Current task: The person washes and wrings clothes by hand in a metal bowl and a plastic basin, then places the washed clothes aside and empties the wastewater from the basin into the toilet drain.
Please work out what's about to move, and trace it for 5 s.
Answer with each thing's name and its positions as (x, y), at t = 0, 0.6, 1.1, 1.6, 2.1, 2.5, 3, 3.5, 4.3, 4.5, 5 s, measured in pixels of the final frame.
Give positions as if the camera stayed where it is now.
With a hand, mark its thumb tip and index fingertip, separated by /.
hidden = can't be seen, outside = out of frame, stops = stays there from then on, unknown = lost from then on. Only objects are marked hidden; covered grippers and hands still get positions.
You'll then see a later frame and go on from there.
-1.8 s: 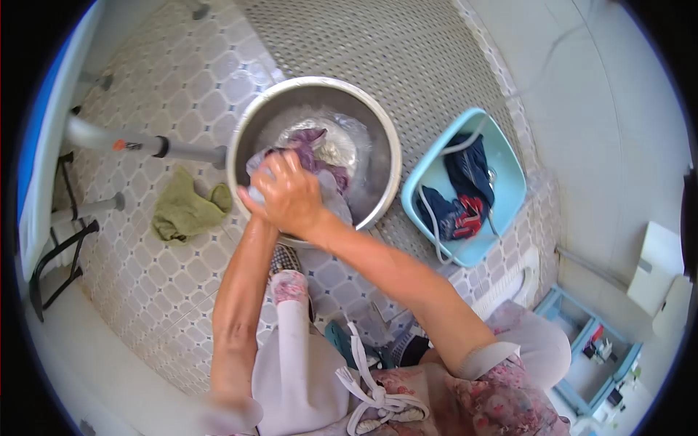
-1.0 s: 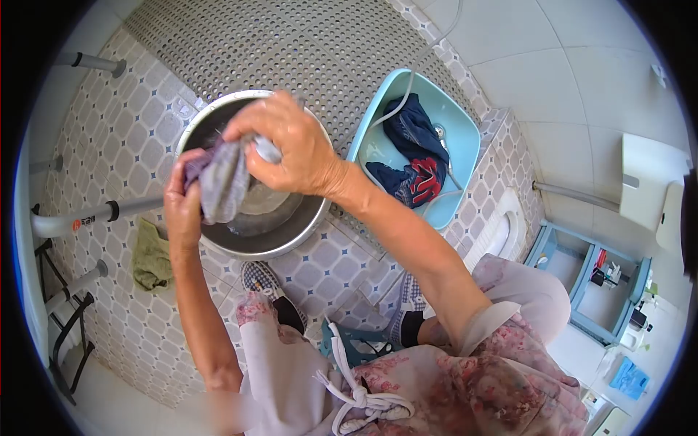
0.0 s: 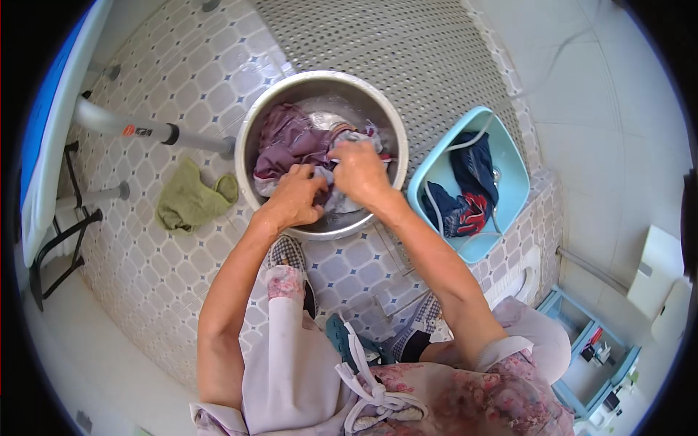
bundle of wet purple, grey and maroon clothes: (311, 156) (316, 157) (311, 156) (316, 156) (315, 158) (319, 156) (321, 137) (312, 160) (354, 135) (342, 156) (324, 158)
left hand: (314, 205)/(322, 186) (285, 150)/(261, 133) (280, 131)/(280, 139) (294, 137)/(313, 145) (305, 135)/(277, 111) (312, 139)/(297, 106) (307, 177)/(294, 137) (290, 166)/(269, 144) (327, 154)/(298, 128) (312, 158)/(289, 139) (325, 133)/(312, 103)
right hand: (338, 170)/(334, 154) (329, 154)/(340, 115) (318, 144)/(315, 122) (250, 193)/(261, 184) (329, 136)/(340, 124) (327, 124)/(335, 116) (330, 167)/(349, 157) (332, 140)/(329, 122) (427, 168)/(439, 154) (407, 145)/(415, 125) (323, 199)/(340, 99)

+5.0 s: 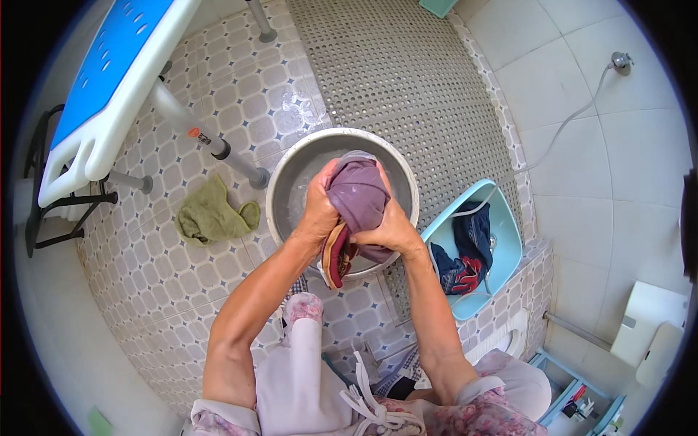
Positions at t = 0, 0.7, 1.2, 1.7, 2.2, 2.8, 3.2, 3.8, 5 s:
bundle of wet purple, grey and maroon clothes: (356, 207) (379, 189) (349, 202) (395, 234) (350, 236) (341, 214) (320, 204) (329, 219) (348, 209)
left hand: (363, 187)/(355, 159) (385, 259)/(343, 171) (362, 228)/(366, 211) (381, 256)/(400, 238) (357, 240)/(352, 220) (339, 222)/(321, 199) (301, 202)/(338, 212) (285, 182)/(319, 173) (350, 211)/(343, 182)
right hand: (348, 241)/(375, 160) (369, 204)/(370, 180) (355, 202)/(370, 173) (443, 202)/(397, 173) (342, 203)/(354, 190) (314, 176)/(321, 163) (301, 194)/(309, 186) (350, 245)/(365, 225) (387, 191)/(363, 188)

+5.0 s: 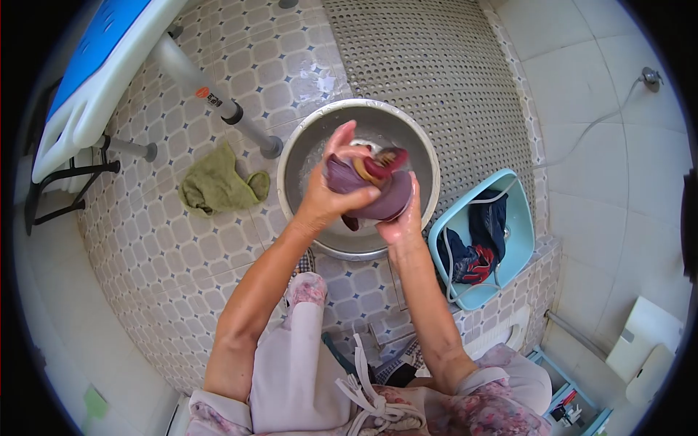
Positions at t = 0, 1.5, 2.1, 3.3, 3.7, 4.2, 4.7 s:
bundle of wet purple, grey and maroon clothes: (369, 185) (414, 187) (393, 177) (369, 201) (414, 261) (402, 235) (381, 240)
left hand: (373, 188)/(368, 156) (409, 222)/(422, 196) (339, 169)/(390, 179) (371, 222)/(378, 167) (412, 275)/(438, 255) (418, 292)/(423, 278) (390, 288)/(399, 279)
right hand: (411, 170)/(385, 164) (425, 135)/(425, 134) (378, 220)/(385, 215) (425, 187)/(409, 169) (411, 190)/(391, 184) (385, 206)/(373, 213) (372, 215)/(365, 220)

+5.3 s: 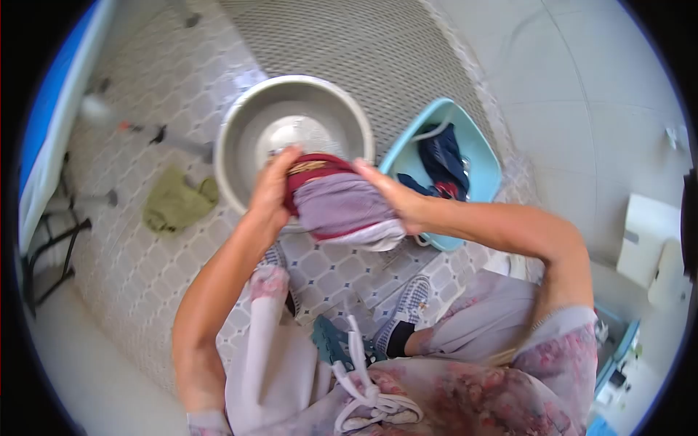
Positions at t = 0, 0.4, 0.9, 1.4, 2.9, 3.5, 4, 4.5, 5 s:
bundle of wet purple, grey and maroon clothes: (338, 202) (358, 202) (360, 254) outside (367, 197) (393, 191) (398, 201) (394, 212) (396, 219)
left hand: (300, 145)/(310, 151) (238, 181)/(261, 170) (253, 366)/(256, 366) (289, 391)/(292, 389) outside (320, 433)/(322, 435) (315, 433)/(317, 434) (311, 430)/(313, 431) (309, 430)/(311, 431)
right hand: (355, 161)/(328, 185) (399, 163)/(342, 177) (377, 262)/(351, 243) outside (413, 157)/(366, 174) (441, 148)/(396, 163) (442, 154)/(392, 172) (446, 164)/(389, 180) (451, 171)/(390, 184)

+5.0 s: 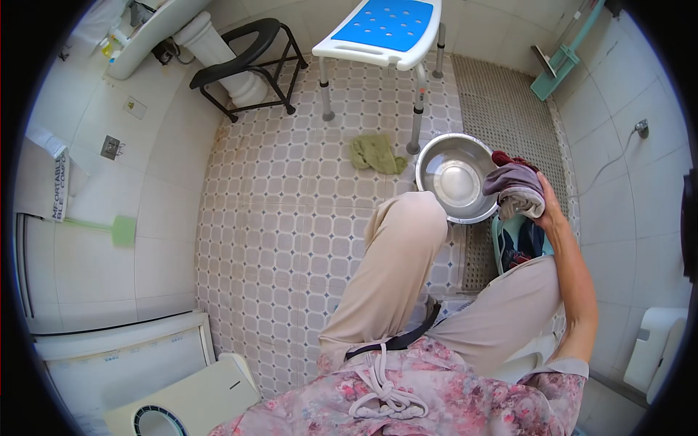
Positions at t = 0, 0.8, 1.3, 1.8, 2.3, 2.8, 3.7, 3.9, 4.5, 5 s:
bundle of wet purple, grey and maroon clothes: (515, 186) (514, 185) (514, 187) (518, 188) (530, 207) (498, 200) (464, 178) (469, 184) (481, 179) (467, 181)
round metal bowl: (458, 178) (458, 178) (458, 178) (458, 178) (458, 178) (458, 178) (459, 188) stops
left hand: (303, 358)/(299, 364) (301, 351)/(296, 356) (299, 352)/(294, 357) (290, 351)/(281, 351) (339, 199)/(339, 195) (399, 188)/(403, 184) (424, 192)/(412, 167) (424, 203)/(408, 178) (478, 166)/(479, 179) (461, 167)/(463, 174)
right hand: (538, 170)/(518, 171) (536, 170)/(518, 171) (535, 169)/(516, 170) (535, 176)/(525, 189) (550, 198)/(540, 209) (509, 191)/(511, 190) (461, 197)/(468, 179) (462, 202)/(474, 186) (475, 188)/(497, 181) (494, 183)/(489, 190)

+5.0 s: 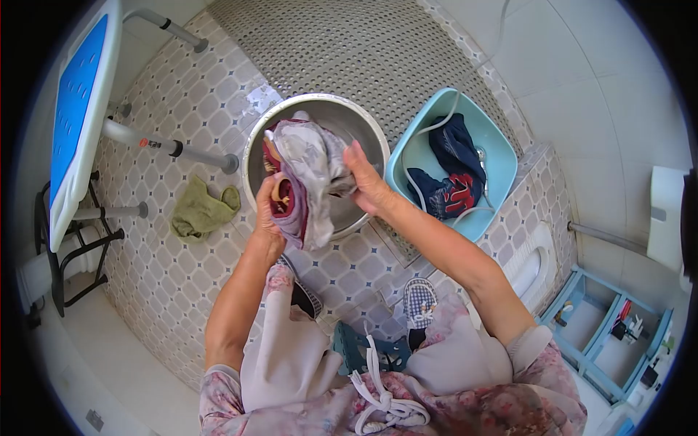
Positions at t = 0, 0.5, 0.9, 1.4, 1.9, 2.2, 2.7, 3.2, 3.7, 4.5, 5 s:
bundle of wet purple, grey and maroon clothes: (305, 177) (326, 158) (342, 139) (329, 169) (324, 166) (330, 174) (332, 181) (332, 200) (329, 245) (292, 265) (275, 285)
left hand: (278, 174)/(293, 172) (329, 173)/(318, 149) (342, 176)/(309, 129) (285, 149)/(309, 140) (306, 169)/(290, 143) (350, 208)/(360, 196) (373, 240)/(369, 232) (361, 249)/(365, 242) (311, 215)/(315, 213) (266, 242)/(270, 219) (236, 258)/(248, 223)
right hand: (344, 150)/(349, 144) (322, 135)/(325, 117) (328, 126)/(334, 120) (325, 191)/(330, 139) (352, 121)/(333, 125) (335, 143)/(309, 155) (310, 170)/(328, 167) (316, 195)/(336, 195) (367, 201)/(368, 196) (358, 204)/(356, 199) (362, 205)/(355, 194)

